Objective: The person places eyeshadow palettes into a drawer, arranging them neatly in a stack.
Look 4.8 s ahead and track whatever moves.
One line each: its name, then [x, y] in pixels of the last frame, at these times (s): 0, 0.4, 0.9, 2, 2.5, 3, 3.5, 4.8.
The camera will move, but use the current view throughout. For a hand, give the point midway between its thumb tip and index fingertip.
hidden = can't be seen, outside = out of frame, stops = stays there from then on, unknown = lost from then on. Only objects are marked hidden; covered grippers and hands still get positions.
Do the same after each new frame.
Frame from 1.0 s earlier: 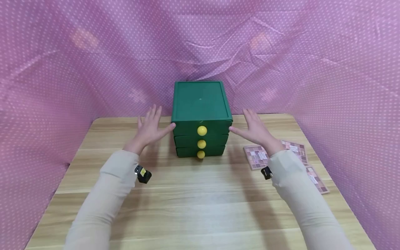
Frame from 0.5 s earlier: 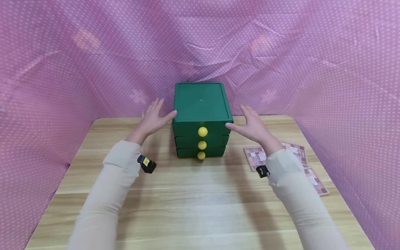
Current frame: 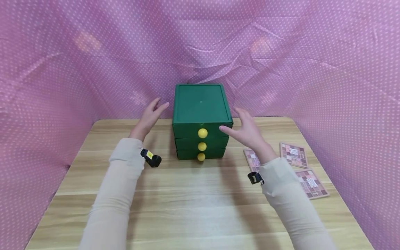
green drawer with yellow knob: [202, 131] [202, 131] [202, 131] [203, 131] [204, 133] [204, 138] [206, 144] [208, 157]
left hand: [161, 100] [163, 99] [166, 100] [173, 103] stops
right hand: [224, 117] [220, 122] [212, 129] [200, 133] [200, 137] [201, 143] [203, 149] [205, 163]

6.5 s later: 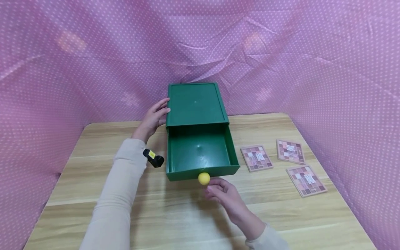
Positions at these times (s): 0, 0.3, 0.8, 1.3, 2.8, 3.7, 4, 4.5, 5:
pink eyeshadow palette: [256, 158] [256, 158] [256, 158] [253, 156] [253, 156] [254, 138] [256, 130] [247, 118] [225, 118]
right hand: [206, 185] [229, 175] [253, 160] [255, 162] [256, 163] [262, 144] [263, 137] [258, 125] [240, 125]

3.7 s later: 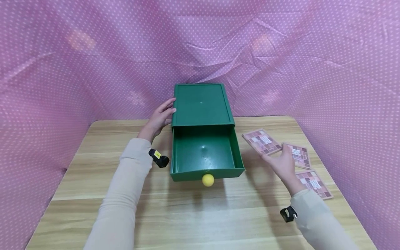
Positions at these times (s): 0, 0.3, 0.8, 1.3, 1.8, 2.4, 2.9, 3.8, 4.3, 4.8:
pink eyeshadow palette: [262, 142] [265, 134] [257, 122] [235, 123] [213, 135] [198, 147] [195, 153] [192, 155] stops
right hand: [269, 148] [270, 141] [266, 129] [248, 128] [225, 136] [211, 145] [206, 149] [201, 152] [202, 155] [201, 156]

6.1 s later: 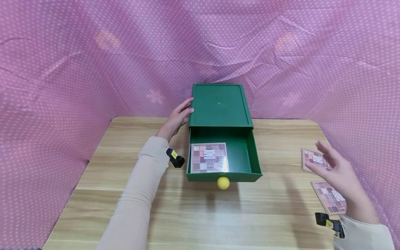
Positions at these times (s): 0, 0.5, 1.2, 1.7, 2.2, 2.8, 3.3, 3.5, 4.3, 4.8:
pink eyeshadow palette: [331, 198] [331, 198] [331, 198] [335, 198] [331, 199] [321, 181] [308, 157] [301, 147] [266, 126] [237, 131]
right hand: [310, 152] [347, 182] [336, 206] [337, 207] [332, 207] [327, 188] [312, 165] [305, 157] [276, 132] [248, 135]

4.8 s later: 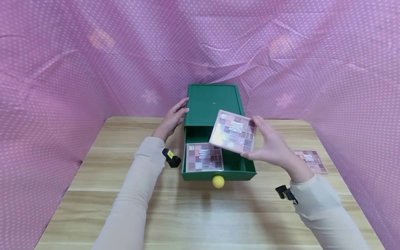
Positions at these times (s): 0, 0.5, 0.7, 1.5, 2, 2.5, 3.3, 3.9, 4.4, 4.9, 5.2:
pink eyeshadow palette: [233, 132] [219, 144] [216, 147] [206, 154] stops
right hand: [244, 136] [230, 144] [226, 145] [215, 151] [214, 153] [214, 150] [291, 113] [315, 138] [313, 160] [310, 166] [309, 167]

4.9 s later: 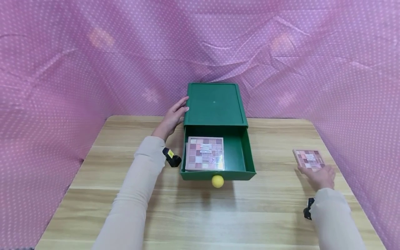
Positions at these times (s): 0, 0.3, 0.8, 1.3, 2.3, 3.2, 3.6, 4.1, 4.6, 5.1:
pink eyeshadow palette: [310, 160] [310, 161] [311, 163] [311, 163] [300, 159] [291, 132] [282, 121] [261, 121] [234, 136] [214, 148]
right hand: [312, 166] [310, 167] [313, 171] [310, 172] [301, 164] [292, 139] [288, 128] [271, 127] [246, 136] [228, 145]

